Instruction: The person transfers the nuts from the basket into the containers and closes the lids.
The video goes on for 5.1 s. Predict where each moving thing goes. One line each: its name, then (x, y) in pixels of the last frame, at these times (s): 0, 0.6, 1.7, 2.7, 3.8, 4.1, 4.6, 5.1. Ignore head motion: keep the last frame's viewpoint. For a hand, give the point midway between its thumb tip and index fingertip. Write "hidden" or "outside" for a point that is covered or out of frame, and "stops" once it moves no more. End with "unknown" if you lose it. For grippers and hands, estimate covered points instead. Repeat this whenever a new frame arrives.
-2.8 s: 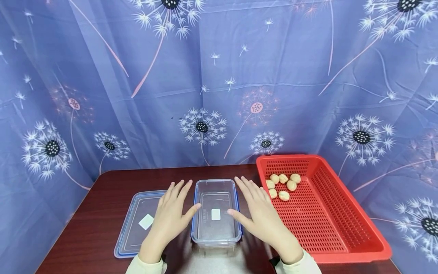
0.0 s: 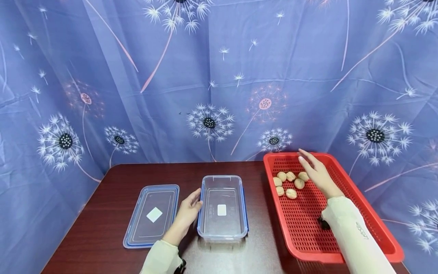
tan walnut: (303, 176) (303, 176) (301, 176) (302, 174) (304, 159) (303, 153) (293, 143) (281, 139)
right hand: (303, 153) (309, 160) (305, 174) (304, 173) (308, 158) (306, 152) (297, 142) (285, 139)

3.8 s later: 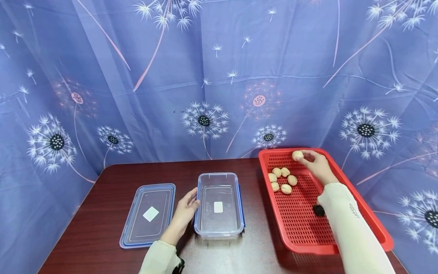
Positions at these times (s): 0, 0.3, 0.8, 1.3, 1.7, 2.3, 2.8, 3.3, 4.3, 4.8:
tan walnut: (298, 155) (296, 148) (287, 140) (275, 136) (265, 133) (246, 135) (237, 138) (221, 147) (219, 165) (219, 170)
right hand: (302, 154) (300, 148) (291, 139) (279, 135) (268, 132) (249, 134) (240, 136) (225, 146) (222, 163) (222, 169)

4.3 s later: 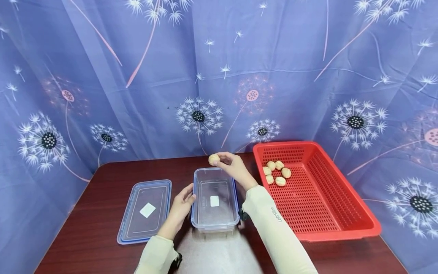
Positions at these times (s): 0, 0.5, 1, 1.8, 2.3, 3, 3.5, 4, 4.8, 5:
tan walnut: (214, 159) (214, 164) (213, 171) (208, 191) stops
right hand: (217, 159) (218, 164) (216, 170) (213, 177) (212, 173) (220, 150) (250, 131) (272, 136) (287, 156) (289, 160)

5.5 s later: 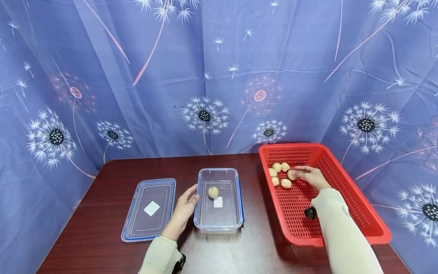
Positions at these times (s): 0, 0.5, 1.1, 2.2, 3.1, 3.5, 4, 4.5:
tan walnut: (292, 175) (291, 176) (292, 174) (291, 163) (267, 155) (248, 157) (230, 164) (223, 178)
right hand: (295, 169) (293, 174) (293, 174) (294, 163) (268, 156) (250, 158) (232, 165) (225, 179)

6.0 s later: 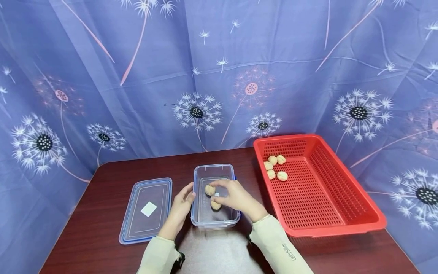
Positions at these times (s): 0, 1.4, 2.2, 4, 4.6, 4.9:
right hand: (213, 192) (253, 140) (280, 151) (285, 177) (286, 175) (286, 169)

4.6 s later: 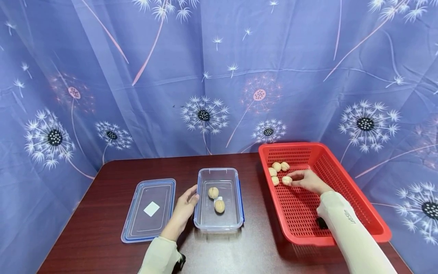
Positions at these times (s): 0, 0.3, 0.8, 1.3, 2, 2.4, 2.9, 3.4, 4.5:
pale walnut: (287, 180) (288, 176) (287, 166) (283, 156) (265, 147) (249, 147) (232, 150) (221, 159) (228, 183)
right hand: (290, 181) (290, 175) (291, 167) (287, 156) (269, 148) (253, 147) (235, 151) (225, 160) (228, 177)

